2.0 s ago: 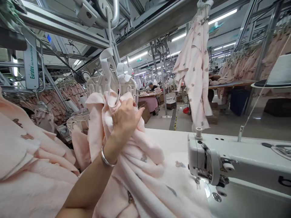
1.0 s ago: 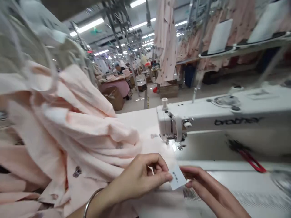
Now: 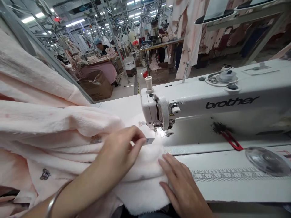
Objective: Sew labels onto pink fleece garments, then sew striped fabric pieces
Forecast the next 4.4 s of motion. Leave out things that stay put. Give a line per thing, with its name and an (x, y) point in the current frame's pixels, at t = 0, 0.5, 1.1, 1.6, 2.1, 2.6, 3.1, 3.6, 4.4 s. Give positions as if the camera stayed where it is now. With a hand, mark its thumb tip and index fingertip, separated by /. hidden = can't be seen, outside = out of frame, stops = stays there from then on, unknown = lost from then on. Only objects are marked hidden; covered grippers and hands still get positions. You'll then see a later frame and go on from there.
pink fleece garment piece: (86, 148) (90, 149) (98, 145) (98, 145) (98, 144) (95, 147) (95, 147) (95, 147) (96, 145)
small white printed label: (148, 141) (154, 144) (158, 147) (158, 147) (158, 147) (158, 147) (159, 148) (159, 144) (158, 135)
left hand: (142, 142)/(142, 144) (149, 138)/(152, 138) (156, 143)/(156, 147) (156, 144)/(155, 147) (156, 144)/(154, 147) (152, 150)/(155, 144) (154, 169)/(160, 152) (153, 165)/(159, 150) (153, 158)/(157, 144)
right hand: (167, 179)/(162, 163) (164, 169)/(163, 165) (162, 162)/(163, 149) (163, 163)/(161, 149) (164, 162)/(161, 149) (163, 162)/(161, 150) (164, 162)/(161, 150) (161, 158)/(160, 146) (168, 137)/(161, 131)

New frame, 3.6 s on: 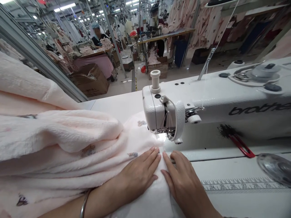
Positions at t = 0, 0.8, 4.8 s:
pink fleece garment piece: (86, 156) (88, 153) (29, 208)
small white printed label: (161, 150) (158, 140) (66, 214)
left hand: (156, 175)/(162, 157) (155, 167)/(159, 150) unknown
right hand: (165, 167)/(164, 153) (173, 142)/(164, 135) unknown

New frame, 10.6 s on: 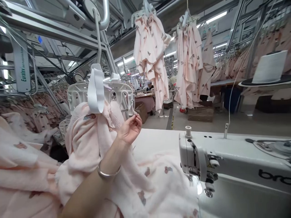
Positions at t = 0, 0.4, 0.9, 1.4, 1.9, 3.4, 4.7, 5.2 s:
pink fleece garment piece: (136, 179) (136, 179) (136, 179) (136, 179) (136, 175) (142, 171) (139, 166) (139, 165)
small white printed label: (135, 113) (188, 213) (184, 213) (183, 217) (193, 191) (194, 193) (191, 186) (190, 180)
left hand: (136, 118)/(137, 117) outside/(186, 214) (183, 207)/(176, 211) (181, 205)/(177, 209) (192, 186)/(190, 190) (189, 186)/(189, 186) (183, 207)/(193, 192) (181, 199)/(190, 186)

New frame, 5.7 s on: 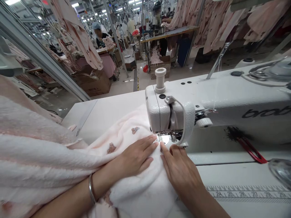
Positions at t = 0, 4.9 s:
left hand: (152, 159)/(158, 145) (106, 143)/(103, 147)
right hand: (164, 154)/(162, 145) outside/(240, 201)

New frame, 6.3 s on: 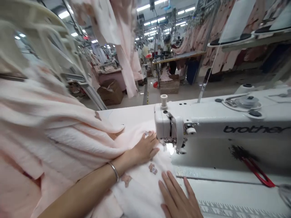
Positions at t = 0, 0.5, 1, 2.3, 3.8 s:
pink fleece garment piece: (100, 151) (106, 169) (106, 169) (114, 154) (114, 155)
small white printed label: hidden (90, 85) (162, 176) (169, 158) (170, 157)
left hand: (161, 151)/(162, 147) (95, 88)/(93, 88) (158, 180)/(155, 180) (166, 154)/(163, 159) (167, 179)/(171, 162)

